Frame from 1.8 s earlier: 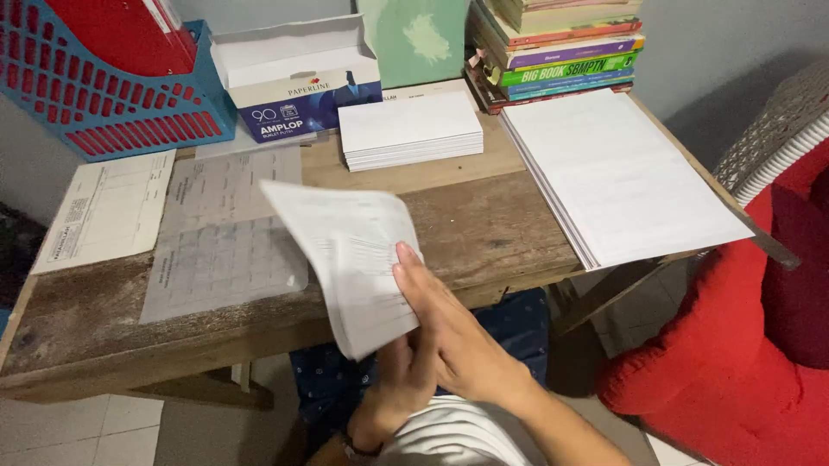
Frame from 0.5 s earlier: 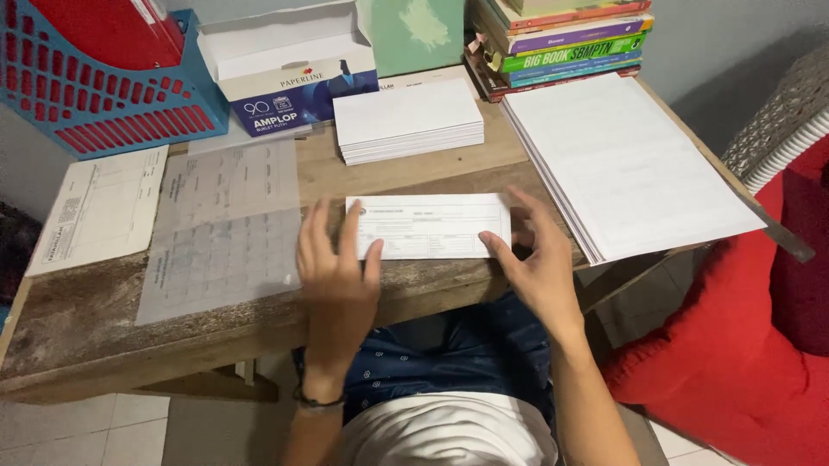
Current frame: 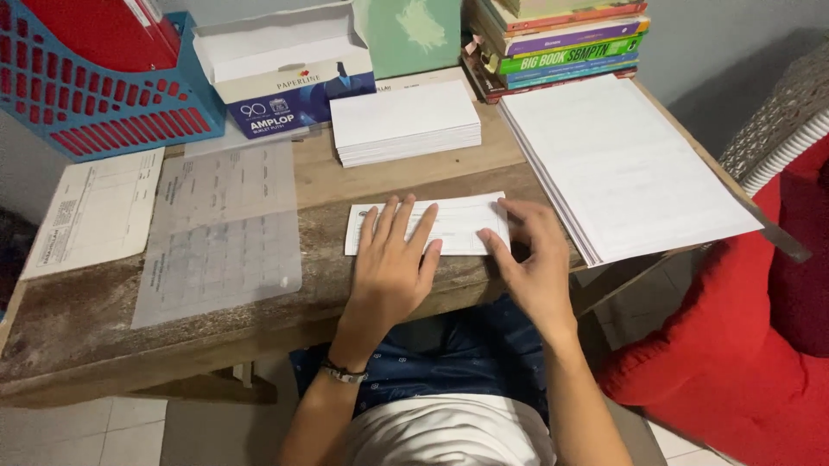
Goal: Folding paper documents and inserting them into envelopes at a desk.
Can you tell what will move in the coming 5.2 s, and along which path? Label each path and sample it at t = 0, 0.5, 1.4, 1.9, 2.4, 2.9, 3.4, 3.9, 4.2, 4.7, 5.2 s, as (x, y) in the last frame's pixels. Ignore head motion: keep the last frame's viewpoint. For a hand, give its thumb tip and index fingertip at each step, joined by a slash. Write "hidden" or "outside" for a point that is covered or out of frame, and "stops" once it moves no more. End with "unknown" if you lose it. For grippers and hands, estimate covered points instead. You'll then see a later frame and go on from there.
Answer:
right hand: (480, 230)/(498, 199) (454, 221)/(444, 195) (440, 230)/(436, 211) (441, 230)/(437, 211) (441, 231)/(437, 212) (440, 231)/(436, 211) (441, 231)/(436, 212) (440, 231)/(437, 211) (441, 231)/(436, 212) (441, 232)/(438, 212) (439, 231)/(437, 205)

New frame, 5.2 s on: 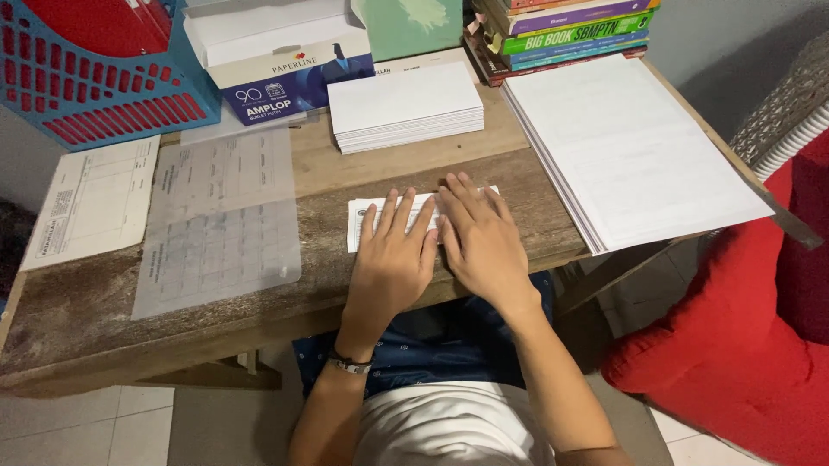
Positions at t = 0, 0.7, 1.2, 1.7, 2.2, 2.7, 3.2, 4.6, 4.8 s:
folded printed paper form: (425, 219) (425, 218) (425, 214) (432, 207) (439, 206) (443, 203) stops
left hand: (436, 231)/(435, 204) (435, 232)/(435, 201) (389, 232)/(373, 201) (393, 227)/(367, 200) (391, 231)/(363, 208) (393, 228)/(370, 208) (397, 232)/(371, 209) (448, 220)/(448, 189) (448, 219)/(446, 188)
right hand: (441, 220)/(439, 193) (438, 226)/(437, 201) (444, 221)/(444, 197) (442, 221)/(443, 201) (450, 217)/(454, 197) (450, 217)/(458, 195) (451, 216)/(461, 194) (454, 223)/(460, 194) (449, 222)/(448, 192)

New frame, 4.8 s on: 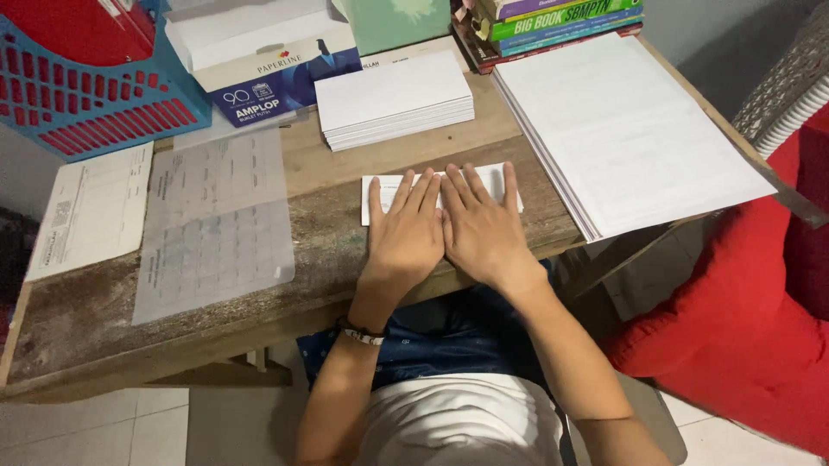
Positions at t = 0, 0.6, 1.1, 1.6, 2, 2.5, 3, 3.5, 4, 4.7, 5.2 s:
folded printed paper form: (440, 194) (434, 196) (435, 198) (439, 199) (434, 198) (437, 194) (440, 194) (440, 195) (443, 196) (444, 194) (452, 266)
white envelope: hidden hidden hidden hidden hidden hidden (273, 28) (277, 21) (276, 15) (219, 21) (316, 54)
left hand: (440, 211)/(438, 180) (378, 216)/(379, 186) (364, 221)/(372, 185) (366, 218)/(372, 183) (273, 61)/(270, 46) (251, 53)/(252, 54) (255, 34)/(256, 43) (262, 40)/(254, 35) (236, 29)/(240, 17) outside (243, 18)/outside
right hand: (441, 214)/(440, 183) (492, 206)/(486, 179) (511, 211)/(488, 176) (537, 215)/(487, 174) (439, 212)/(436, 182) (440, 208)/(435, 180) (444, 208)/(437, 180) (444, 210)/(437, 180) (446, 210)/(439, 180) (438, 222)/(434, 185) (497, 273)/(446, 251)

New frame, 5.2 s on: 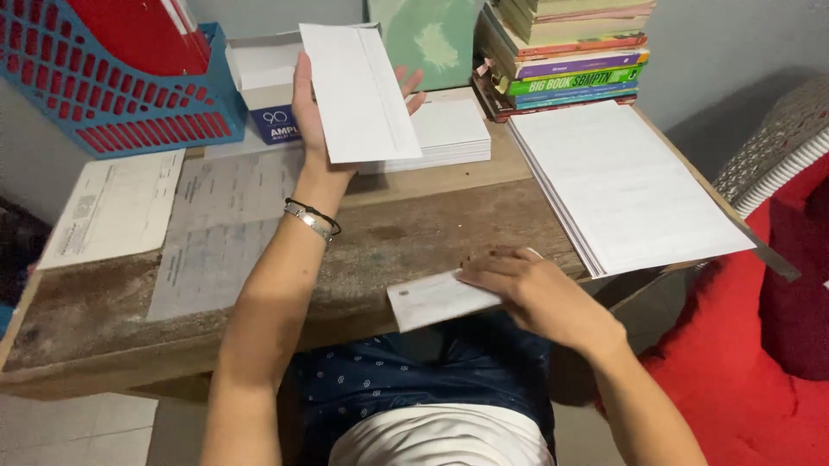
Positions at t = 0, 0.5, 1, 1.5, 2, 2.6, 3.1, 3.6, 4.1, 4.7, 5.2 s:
folded printed paper form: (460, 291) (449, 39) (404, 61) (420, 76) (414, 88) (412, 136) (411, 139) (411, 145) (376, 133) (429, 138) (418, 119)
white envelope: (359, 93) (343, 95) (339, 74) (365, 70) (362, 82) (382, 81) (378, 87) (365, 105) (342, 114) (398, 92) (359, 94)
left hand: (306, 58)/(380, 41) (320, 78)/(344, 74) (337, 75)/(335, 61) (357, 82)/(348, 50) (363, 97)/(318, 46) (363, 123)/(349, 51) (360, 123)/(331, 48) (323, 96)/(319, 44) (303, 113)/(293, 44) (381, 127)/(353, 56) (359, 93)/(311, 48)
right hand: (501, 301)/(456, 277) (468, 53)/outside (393, 91)/(391, 73) (406, 85)/(419, 108) (393, 85)/(415, 118) (387, 103)/(391, 108) (389, 108)/(390, 107) (393, 94)/(418, 126) (387, 152)/(376, 142) (420, 78)/(416, 65) (414, 78)/(419, 108)

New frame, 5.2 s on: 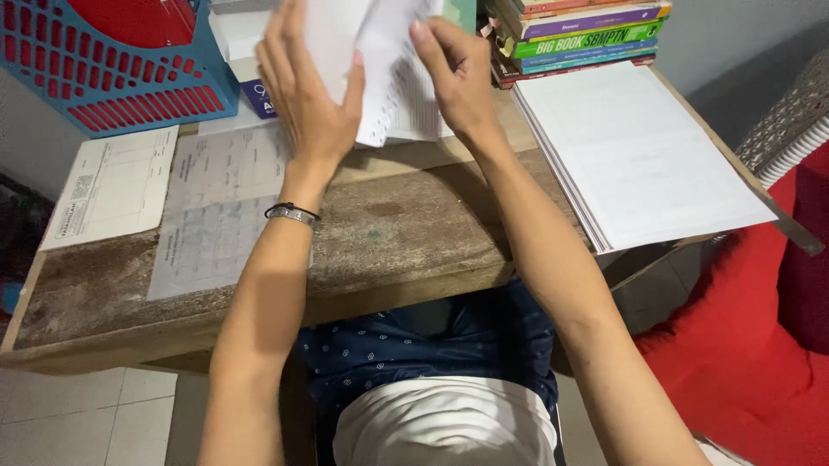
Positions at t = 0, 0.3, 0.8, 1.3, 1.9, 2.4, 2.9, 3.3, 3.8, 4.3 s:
folded printed paper form: (421, 78) (417, 49) (397, 68) (410, 55) (414, 54) (409, 52) (402, 51) hidden hidden hidden
white envelope: (356, 52) (323, 50) (316, 48) (351, 50) (374, 45) (372, 43) (367, 46) (374, 48) (359, 62) (361, 59)
left hand: (357, 52)/outside (326, 40)/(257, 3) (335, 41)/(260, 4) (368, 83)/(312, 1) (400, 93)/(347, 15) (403, 89)/(345, 16) (400, 87)/(333, 12) (376, 58)/(321, 8) (334, 42)/outside (360, 48)/(280, 1)
right hand: (415, 29)/(422, 66) (427, 18)/outside (396, 53)/(401, 1) (389, 68)/outside (415, 44)/outside (411, 36)/outside (411, 42)/(423, 5) (415, 43)/(413, 6) (391, 57)/(394, 12) (433, 13)/(433, 7)

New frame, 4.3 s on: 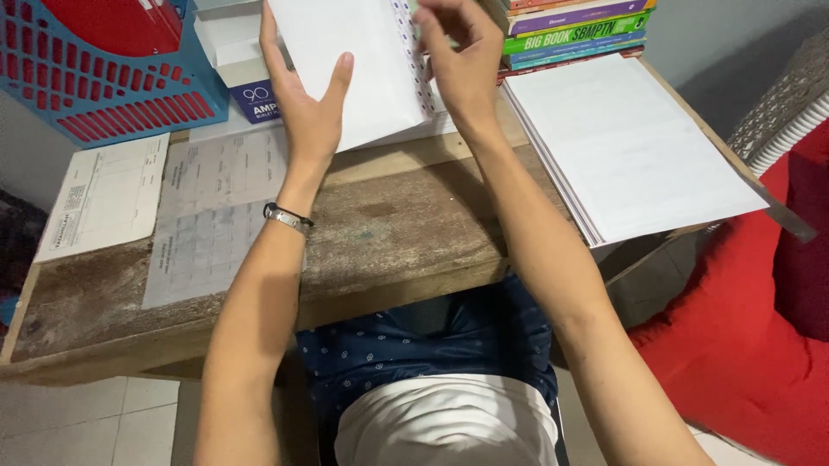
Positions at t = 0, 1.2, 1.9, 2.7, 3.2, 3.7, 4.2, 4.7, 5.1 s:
white envelope: (350, 62) (405, 73) (414, 82) (415, 82) (414, 80) (384, 59) (447, 39) (396, 69) (403, 91)
left hand: (349, 51)/(266, 7) (412, 131)/(367, 20) (417, 141)/(379, 33) (417, 140)/(379, 35) (415, 140)/(377, 34) (407, 108)/(332, 13) (340, 88)/(337, 54) (306, 81)/(314, 72) (345, 92)/(316, 76)
right hand: (420, 13)/(420, 8) (453, 4)/(463, 44) (470, 2)/(474, 33) (470, 4)/(475, 36) (465, 1)/(472, 38) (397, 38)/(411, 62) outside/(474, 8) (409, 74)/(386, 58) (436, 89)/(446, 40)

